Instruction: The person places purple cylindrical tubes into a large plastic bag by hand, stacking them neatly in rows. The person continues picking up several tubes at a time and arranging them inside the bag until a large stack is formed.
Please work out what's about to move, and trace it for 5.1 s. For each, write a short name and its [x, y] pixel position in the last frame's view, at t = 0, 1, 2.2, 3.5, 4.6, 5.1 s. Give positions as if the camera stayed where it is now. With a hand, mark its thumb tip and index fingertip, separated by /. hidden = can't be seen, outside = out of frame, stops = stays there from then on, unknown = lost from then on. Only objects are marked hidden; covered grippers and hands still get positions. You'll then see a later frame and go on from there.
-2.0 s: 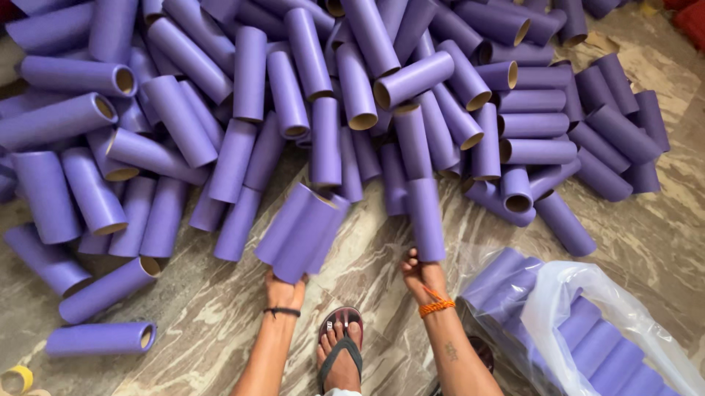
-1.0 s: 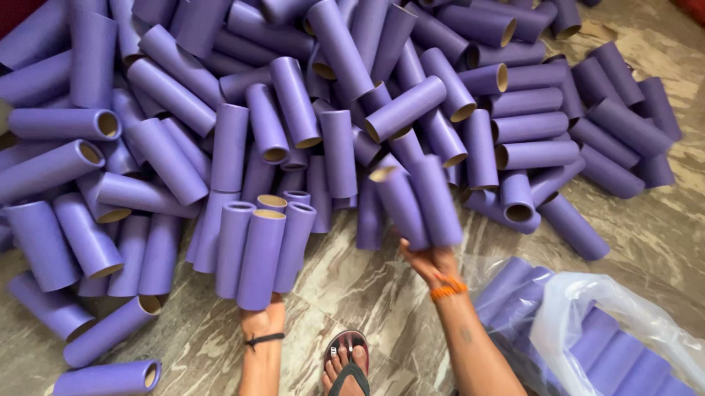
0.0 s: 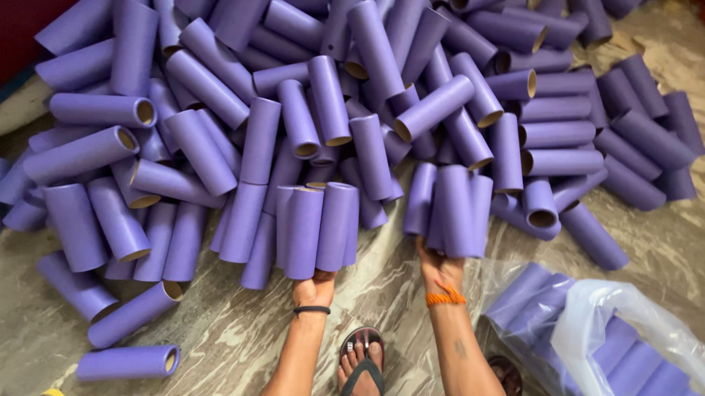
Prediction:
large translucent plastic bag: [600, 335] [600, 335] [600, 335] outside outside outside
bunch of purple tubes: [316, 229] [316, 238] outside outside stops
bunch of purple tubes: [449, 209] [438, 188] outside outside stops
left hand: [302, 253]/[308, 249] [294, 265]/[290, 256] outside [644, 364]/[617, 328] [668, 371]/[649, 341] [666, 369]/[653, 348]
right hand: [456, 229]/[451, 220] [461, 219]/[450, 202] outside outside outside outside

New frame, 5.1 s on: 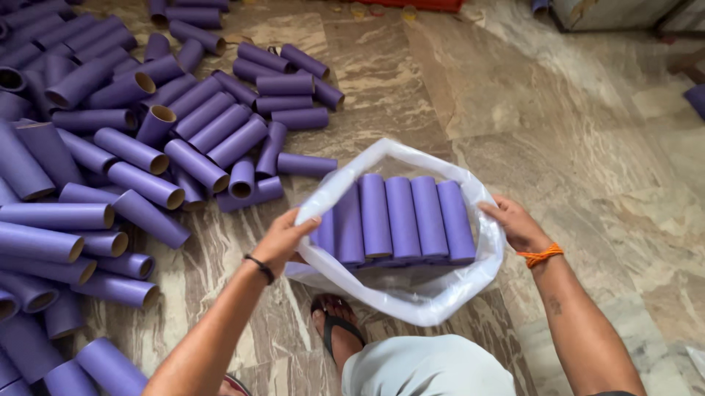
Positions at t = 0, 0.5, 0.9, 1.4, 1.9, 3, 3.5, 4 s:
large translucent plastic bag: [397, 233] [393, 234] [401, 234] [397, 233] [392, 234] [262, 257] stops
bunch of purple tubes: [350, 220] [332, 222] [350, 223] [350, 223] hidden hidden hidden hidden
bunch of purple tubes: hidden [113, 360] [113, 360] [113, 360] [113, 360] outside outside outside
bunch of purple tubes: hidden hidden hidden hidden hidden [163, 309] [77, 234] [34, 279]
left hand: [307, 219]/[307, 212] [281, 213]/[285, 200] [283, 207]/[289, 194] [278, 206]/[285, 193] [279, 237]/[272, 215] outside/[116, 371] outside outside
right hand: [493, 205]/[489, 200] [338, 260]/[324, 239] [299, 249]/[304, 241] [382, 268]/[362, 232] [315, 252]/[302, 242] [180, 316]/[177, 315] [104, 248]/[104, 256] [59, 281]/[61, 290]

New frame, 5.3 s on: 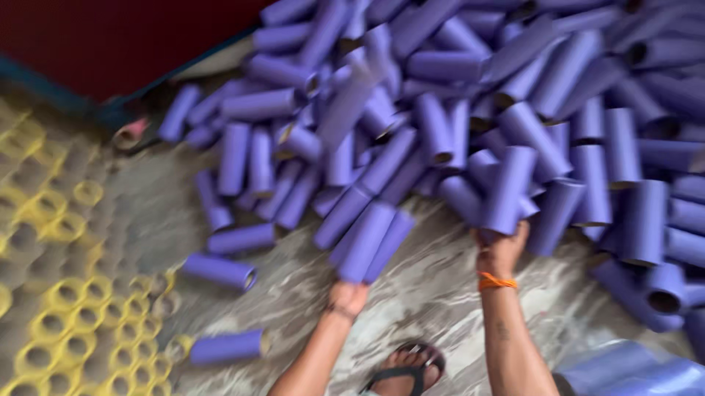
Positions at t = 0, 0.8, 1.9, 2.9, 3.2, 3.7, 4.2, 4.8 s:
large translucent plastic bag: [628, 372] [628, 372] [628, 372] [628, 372] [628, 372] outside outside outside
bunch of purple tubes: [370, 242] [349, 253] [396, 245] outside outside outside stops
bunch of purple tubes: [496, 189] [618, 253] [530, 311] hidden outside outside stops
left hand: [373, 279]/[367, 266] [335, 254]/[335, 245] [372, 263]/[381, 251] outside outside outside outside [637, 232]/[629, 225]
right hand: [508, 216]/[513, 209] [582, 274]/[636, 283] [534, 346]/[527, 314] outside outside outside outside outside

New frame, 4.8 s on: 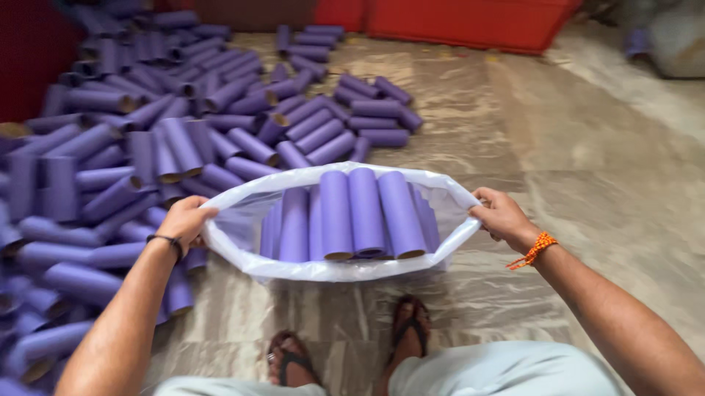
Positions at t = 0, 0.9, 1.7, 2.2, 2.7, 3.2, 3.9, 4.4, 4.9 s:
large translucent plastic bag: [344, 225] [319, 240] [325, 235] [349, 221] [335, 218] [347, 206] [290, 228] stops
bunch of purple tubes: [319, 218] [319, 218] [319, 218] [255, 248] hidden hidden hidden hidden hidden
bunch of purple tubes: hidden hidden hidden hidden hidden hidden [167, 360] [180, 367] outside
left hand: [219, 210]/[220, 209] [400, 227]/[397, 212] [400, 241]/[401, 226] [215, 258]/[208, 254] [154, 247]/[149, 244] [151, 258]/[137, 250] outside outside outside
right hand: [470, 208]/[467, 207] [409, 197]/[409, 191] [412, 205]/[411, 196] [276, 289]/[238, 257] [205, 291]/[204, 285] [203, 292]/[197, 268] outside/[165, 375] [194, 363]/[193, 362] outside

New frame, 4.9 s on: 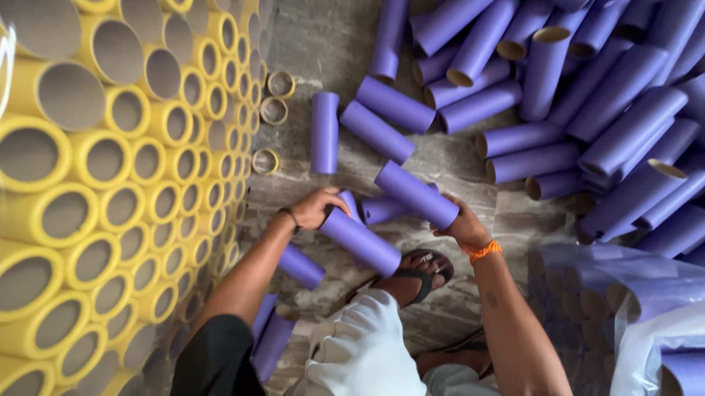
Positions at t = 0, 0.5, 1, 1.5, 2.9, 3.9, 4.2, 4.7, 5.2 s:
large translucent plastic bag: [628, 324] [628, 324] [628, 324] [628, 324] [628, 324] [628, 324] [628, 324] [612, 384] outside
bunch of purple tubes: [358, 239] [314, 182] [297, 156] [376, 58] [461, 75] outside outside stops
bunch of purple tubes: [416, 195] [380, 143] [392, 112] [497, 78] outside outside outside stops
left hand: [330, 217]/[345, 211] [306, 194]/[313, 185] [287, 162]/[290, 147] [361, 78]/[364, 75] [414, 45]/[430, 44] outside outside outside outside
right hand: [438, 209]/[434, 196] [406, 154]/[395, 152] [417, 131]/[425, 107] [509, 111]/[495, 99] outside outside outside outside outside

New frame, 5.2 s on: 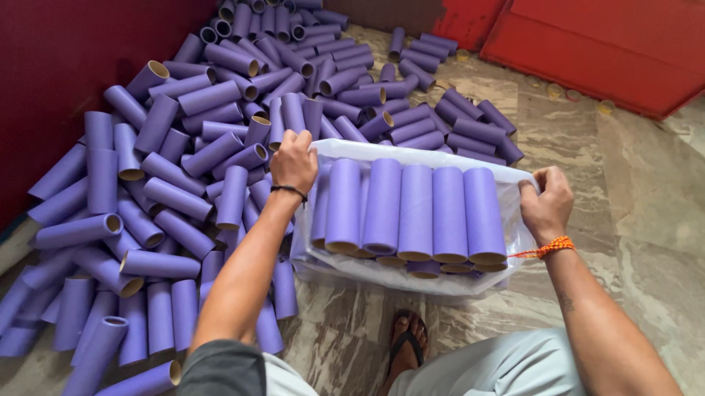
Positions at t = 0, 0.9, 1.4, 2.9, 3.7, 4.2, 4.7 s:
large translucent plastic bag: [410, 222] [407, 237] [403, 211] [456, 222] [527, 226] [522, 240] [419, 265]
bunch of purple tubes: [355, 206] [355, 206] [398, 207] [374, 195] hidden hidden hidden
left hand: [312, 154]/[303, 150] [309, 216]/[309, 211] [392, 207]/[410, 186] [319, 162]/[328, 170] [425, 184]/[421, 173] [420, 163]/[420, 147] [274, 245]/[268, 229]
right hand: [524, 183]/[534, 183] [528, 222]/[518, 211] [544, 234]/[523, 208] [625, 206]/[621, 188] [512, 253]/[502, 214] [440, 247]/[428, 212] [378, 238]/[378, 223]

